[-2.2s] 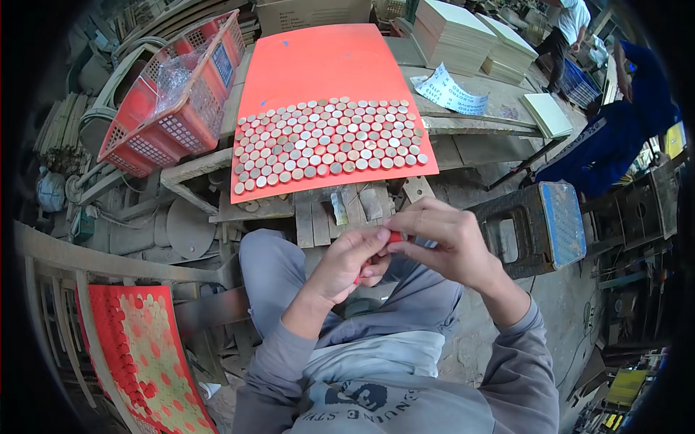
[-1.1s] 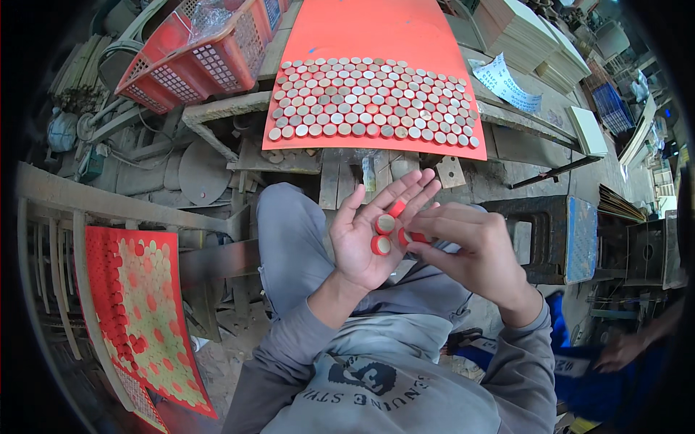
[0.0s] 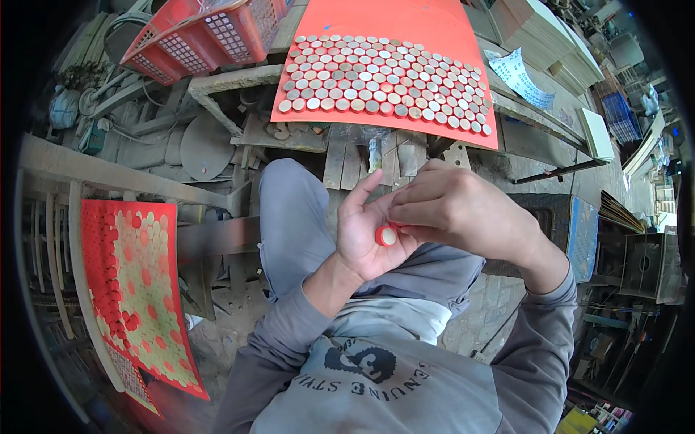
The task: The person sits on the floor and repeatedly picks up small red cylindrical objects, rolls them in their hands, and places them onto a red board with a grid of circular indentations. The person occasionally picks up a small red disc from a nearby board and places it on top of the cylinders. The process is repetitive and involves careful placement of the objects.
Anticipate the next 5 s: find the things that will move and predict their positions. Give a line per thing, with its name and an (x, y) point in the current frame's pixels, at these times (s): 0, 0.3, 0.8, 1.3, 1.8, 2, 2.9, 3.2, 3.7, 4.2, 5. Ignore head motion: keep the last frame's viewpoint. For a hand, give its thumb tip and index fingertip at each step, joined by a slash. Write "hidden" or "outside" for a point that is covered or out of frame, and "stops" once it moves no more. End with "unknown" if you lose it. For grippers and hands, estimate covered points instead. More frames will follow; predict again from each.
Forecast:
stack of red wooden discs: (389, 233) (374, 236) (371, 240) (398, 201) (388, 211) (396, 222) (403, 258) (403, 246) (429, 105) (437, 38) (443, 50)
left hand: (371, 172)/(428, 178) (353, 167)/(422, 169) (349, 185)/(399, 174) (350, 192)/(373, 173) (375, 232)/(352, 180) (380, 241)/(357, 167) (395, 273)/(415, 179) (392, 258)/(404, 167) (356, 185)/(352, 144) (307, 165)/(298, 155) (312, 165)/(308, 168)
right hand: (421, 240)/(405, 221) (409, 256)/(391, 235) (398, 257)/(372, 238) (407, 218)/(394, 191) (394, 231)/(377, 207) (403, 238)/(388, 222) (415, 276)/(395, 254) (415, 257)/(399, 238) (431, 125)/(421, 105) (435, 49)/(436, 43) (451, 58)/(443, 50)

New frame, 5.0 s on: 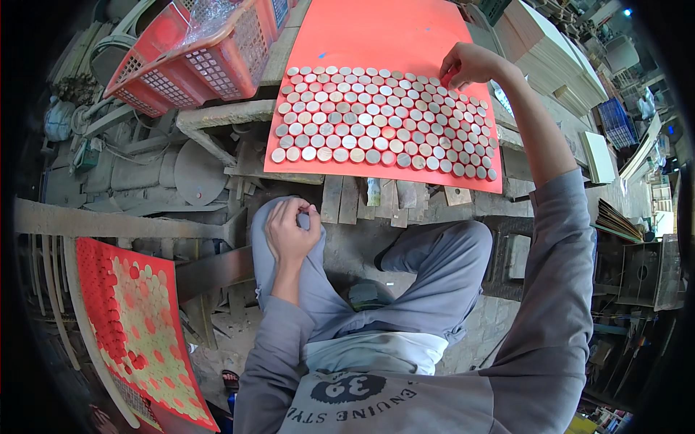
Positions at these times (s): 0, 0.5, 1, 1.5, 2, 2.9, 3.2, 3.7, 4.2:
stack of red wooden discs: (447, 77) (448, 77) (459, 77) (466, 78) (468, 82) (483, 84) (484, 86) hidden hidden
right hand: (455, 87)/(447, 77) (456, 86)/(448, 77) (464, 90)/(459, 81) (472, 88)/(468, 80) (471, 90)/(470, 85) (479, 88)/(481, 83) (480, 90)/(486, 86) (469, 79)/(479, 76) (464, 77)/(474, 78)

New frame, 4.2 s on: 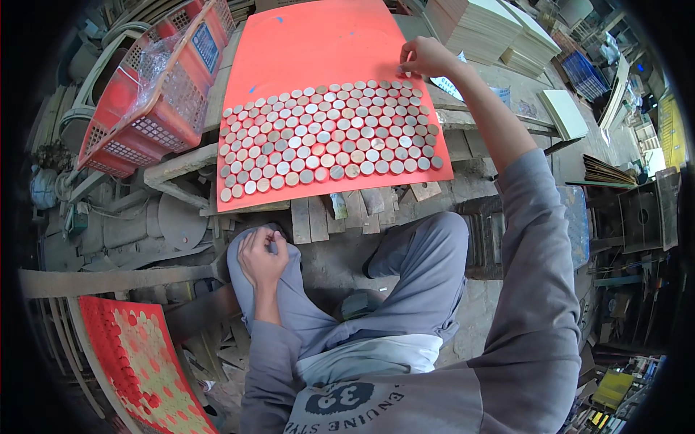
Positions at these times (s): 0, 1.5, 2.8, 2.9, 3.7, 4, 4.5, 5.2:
stack of red wooden discs: hidden hidden hidden hidden hidden (194, 433) (190, 415) (253, 319)
left hand: (276, 234)/(273, 240) (277, 235)/(273, 241) (256, 354)/(245, 343) (211, 384)/(201, 376) (147, 391)/(159, 396) (170, 420)/(190, 433) (173, 418)/(159, 395) (237, 350)/(246, 321)
right hand: (397, 71)/(408, 69) (353, 67)/(371, 76) (143, 357)/(136, 344) (144, 360)/(138, 348) (142, 329)/(137, 322) (133, 315)/(128, 313) (121, 327)/(112, 319) (261, 328)/(252, 307)

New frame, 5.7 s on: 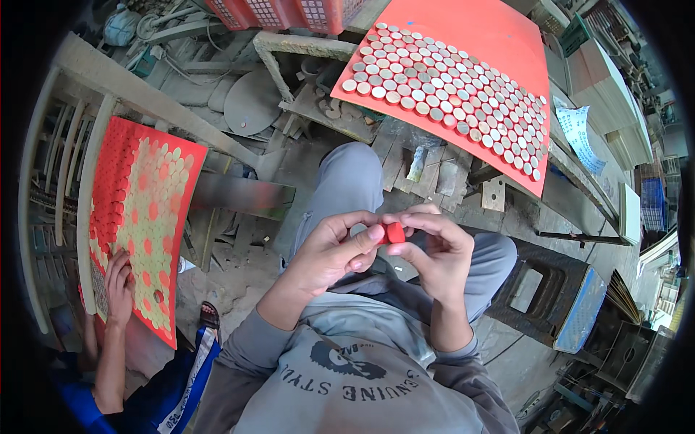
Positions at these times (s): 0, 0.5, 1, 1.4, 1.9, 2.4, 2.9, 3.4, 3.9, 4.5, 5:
stack of red wooden discs: (394, 232) (363, 236) (368, 233) (345, 229) (331, 230) (304, 251) (301, 241) (296, 232) (279, 239) (285, 242) (344, 223)
red disc with dark brown face: (159, 296) (159, 296) (159, 296) (159, 296) (159, 296) (159, 296) (159, 296) (159, 296) (161, 296) (175, 271) (226, 229)
left hand: (376, 226)/(391, 229) (346, 226)/(367, 233) (316, 221)/(335, 196) (327, 216)/(335, 213) (286, 214)/(306, 225) (246, 226)/(287, 221) (257, 233)/(289, 185) (217, 263)/(230, 221) (177, 301)/(156, 287) (189, 279)/(163, 254) (241, 241)/(209, 212)
right hand: (389, 250)/(404, 220) (361, 252)/(372, 233) (357, 250)/(380, 233) (339, 242)/(357, 239) (328, 242)/(346, 231) (304, 268)/(317, 249) (302, 257)/(321, 234) (289, 255)/(311, 213) (277, 260)/(288, 216) (284, 261)/(294, 221) (336, 240)/(361, 206)

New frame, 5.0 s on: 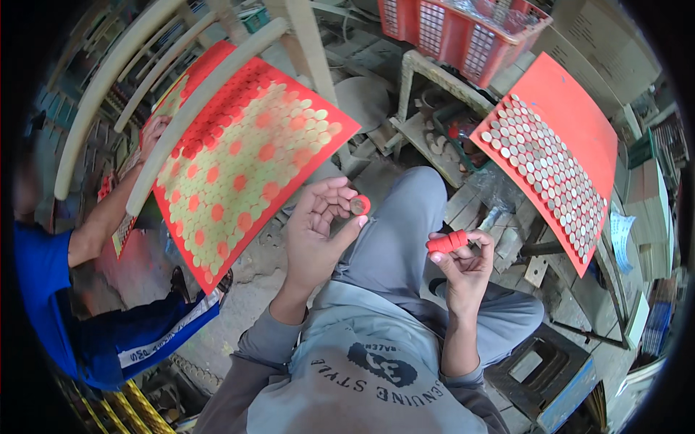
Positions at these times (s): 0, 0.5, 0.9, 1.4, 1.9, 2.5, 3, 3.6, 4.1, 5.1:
stack of red wooden discs: (447, 243) (481, 248) (476, 246) (468, 246) (463, 253) (469, 243) (470, 240) stops
red disc with dark brown face: (359, 205) (431, 206) (461, 196) hidden hidden hidden hidden hidden hidden hidden
left hand: (360, 222)/(344, 182) (426, 221)/(424, 190) (452, 208)/(455, 180) (432, 178)/(426, 175) (440, 167)/(437, 164) (431, 178)/(432, 175) (445, 259)/(452, 249) (212, 140)/(186, 127) (222, 139)/(200, 126) (219, 145)/(202, 140)
right hand: (435, 254)/(465, 235) (471, 251)/(492, 247) (467, 248)/(486, 244) (459, 249)/(478, 245) (455, 256)/(473, 253) (461, 244)/(478, 242) (463, 240)/(476, 237) stops

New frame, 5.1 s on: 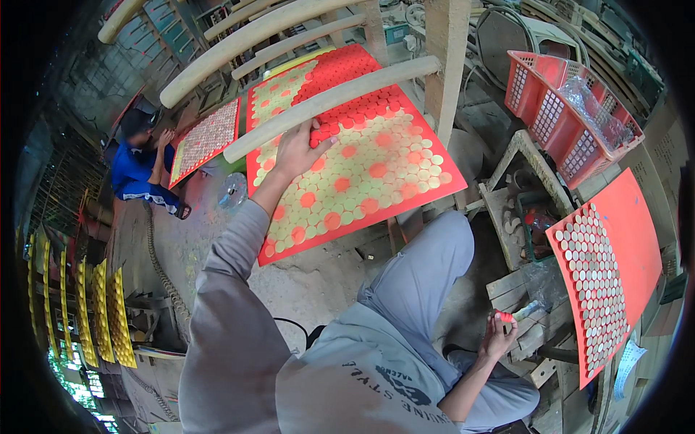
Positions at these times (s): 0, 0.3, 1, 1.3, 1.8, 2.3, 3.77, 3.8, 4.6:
stack of red wooden discs: (505, 317) (505, 318) (504, 320) (501, 315) (359, 164) (370, 171) (500, 315) (506, 324) (556, 382)
cluster of red wooden discs: (323, 133) (325, 133) (350, 189) (346, 195) stops
pair of red wooden discs: hidden hidden hidden hidden (346, 184) (348, 186) (458, 307) (464, 315) (509, 341)
left hand: (332, 140)/(317, 127) (334, 141)/(318, 129) (360, 207)/(351, 171) (335, 218)/(324, 182) (339, 199)/(340, 169) (341, 191)/(347, 158) (451, 310)/(465, 296) (457, 317)/(472, 302) (503, 352)/(523, 320)
right hand: (499, 316)/(510, 315) (499, 317)/(510, 316) (498, 318)/(509, 318) (494, 313)/(509, 312) (364, 179)/(361, 156) (376, 185)/(372, 161) (475, 325)/(528, 323) (480, 331)/(530, 331) (520, 369)/(563, 384)

